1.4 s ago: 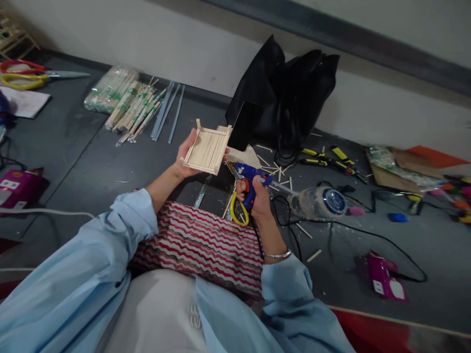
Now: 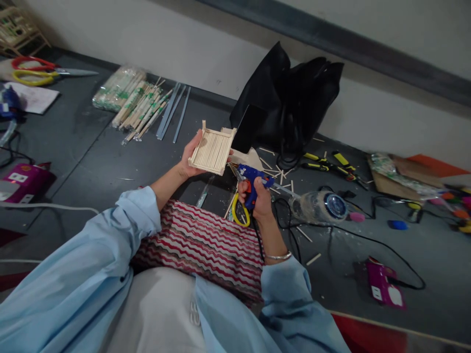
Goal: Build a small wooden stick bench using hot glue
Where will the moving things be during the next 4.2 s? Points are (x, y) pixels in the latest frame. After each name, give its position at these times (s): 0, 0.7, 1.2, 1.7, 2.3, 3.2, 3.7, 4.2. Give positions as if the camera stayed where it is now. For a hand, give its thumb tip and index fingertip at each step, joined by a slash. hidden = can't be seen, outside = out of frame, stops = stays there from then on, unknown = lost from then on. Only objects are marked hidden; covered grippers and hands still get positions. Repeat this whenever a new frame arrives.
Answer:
wooden stick bench: (213, 151) (213, 152) (213, 152) (214, 152) (214, 152) (212, 146) (206, 142) (211, 145)
left hand: (200, 129)/(228, 139) (204, 130)/(229, 141) (204, 129)/(230, 141) (204, 130)/(229, 140) (203, 130)/(229, 138) (200, 129)/(223, 133) (196, 131)/(216, 128) (196, 128)/(222, 132)

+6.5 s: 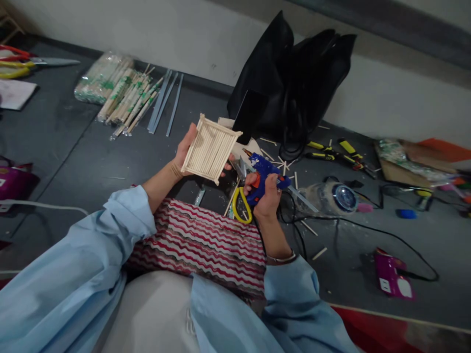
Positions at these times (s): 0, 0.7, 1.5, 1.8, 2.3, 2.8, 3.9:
wooden stick bench: (210, 150) (201, 142) (202, 141) (208, 143) (212, 144) stops
blue hot glue gun: (265, 171) (249, 183) (254, 176) (259, 171) (368, 183) (357, 190) (356, 198)
left hand: (191, 123)/(232, 140) (178, 114)/(220, 127) (185, 117)/(222, 125) (197, 121)/(221, 127) (198, 119)/(215, 122) (195, 118)/(207, 120) (204, 124)/(201, 119)
right hand: (274, 171)/(252, 182) (256, 182)/(238, 194) (261, 176)/(244, 188) (259, 171)/(247, 178) (342, 182)/(362, 187) (339, 194)/(352, 190) (255, 230)/(265, 206)

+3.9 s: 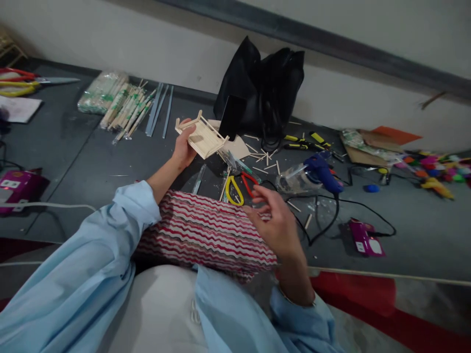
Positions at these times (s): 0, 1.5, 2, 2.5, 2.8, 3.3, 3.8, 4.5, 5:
wooden stick bench: (204, 137) (195, 158) (194, 151) stops
thin wooden stick: hidden hidden hidden (239, 167) (219, 158) (194, 161) (195, 162) (202, 163) (201, 162)
left hand: (196, 123)/(193, 120) (183, 148)/(180, 147) (187, 153)/(183, 147) (181, 162)/(185, 155) (182, 166)/(187, 160) (187, 165)/(188, 162) stops
right hand: (247, 205)/(253, 185) (233, 181)/(232, 184) (232, 185)/(231, 187) (239, 175)/(239, 169) (220, 160)/(217, 158) (199, 163)/(198, 165) (200, 162)/(196, 156) (219, 167)/(215, 164) (217, 165)/(211, 162)

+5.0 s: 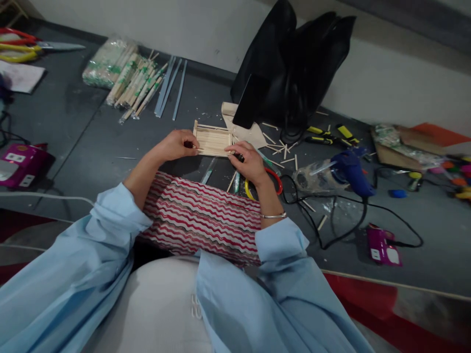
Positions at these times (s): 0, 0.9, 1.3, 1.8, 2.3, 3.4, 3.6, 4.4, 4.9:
thin wooden stick: (213, 150) (217, 151) (226, 150) (228, 151) stops
left hand: (198, 152)/(197, 150) (208, 154)/(209, 147) (220, 155)/(227, 144) (222, 151)/(228, 148) (224, 151)/(232, 149) (224, 151)/(235, 146) (222, 151)/(235, 146) (227, 152)/(230, 153) (225, 154)/(228, 155)

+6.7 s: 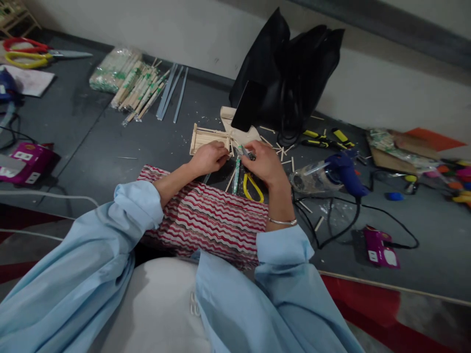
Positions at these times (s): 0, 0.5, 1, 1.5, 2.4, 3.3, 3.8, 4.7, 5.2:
red and yellow scissors: (249, 174) (250, 169) (261, 150) (243, 160) stops
thin wooden stick: (227, 154) (231, 144) (234, 137) (233, 143) (236, 141) (236, 145) (236, 145) (235, 146) (233, 148)
left hand: (224, 156)/(225, 159) (236, 145)/(236, 149) (240, 137)/(238, 140) (235, 142)/(232, 149) (241, 141)/(230, 149) (237, 146)/(236, 151) (237, 147)/(235, 148) (234, 148)/(237, 149) (233, 150)/(236, 150)
right hand: (242, 158)/(241, 152) (252, 183)/(252, 169) (249, 162)/(253, 143) (237, 165)/(238, 148) (242, 162)/(239, 148) (239, 167)/(235, 146) (242, 165)/(238, 147) (239, 167)/(236, 147) (238, 168)/(236, 148)

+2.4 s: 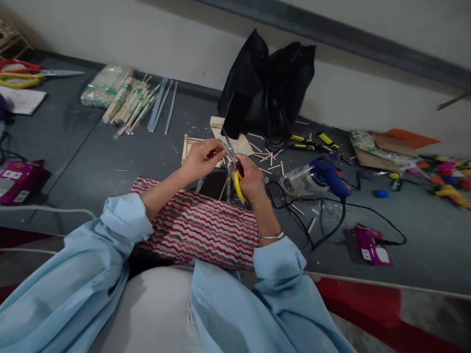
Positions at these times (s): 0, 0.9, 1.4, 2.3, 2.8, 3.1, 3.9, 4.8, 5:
red and yellow scissors: (235, 166) (233, 166) (233, 166) (233, 167) (233, 167) (232, 166) (245, 169) (252, 176) (252, 176)
thin wooden stick: (224, 150) (224, 154) (224, 153) (224, 154) (222, 156) (224, 155) (220, 155) (201, 161) (202, 161)
left hand: (228, 150)/(219, 157) (226, 154)/(225, 159) (225, 155)/(225, 156) (223, 156)/(226, 157) (222, 158)/(226, 158) (225, 157)/(225, 159) (216, 157)/(224, 153) (182, 165)/(187, 157) (183, 164)/(188, 159)
right hand: (232, 168)/(229, 156) (230, 174)/(225, 154) (233, 171)/(228, 154) (230, 174)/(226, 155) (230, 175)/(226, 155) (232, 173)/(227, 155) (245, 177)/(252, 164) (217, 163)/(217, 164) (216, 162)/(216, 165)

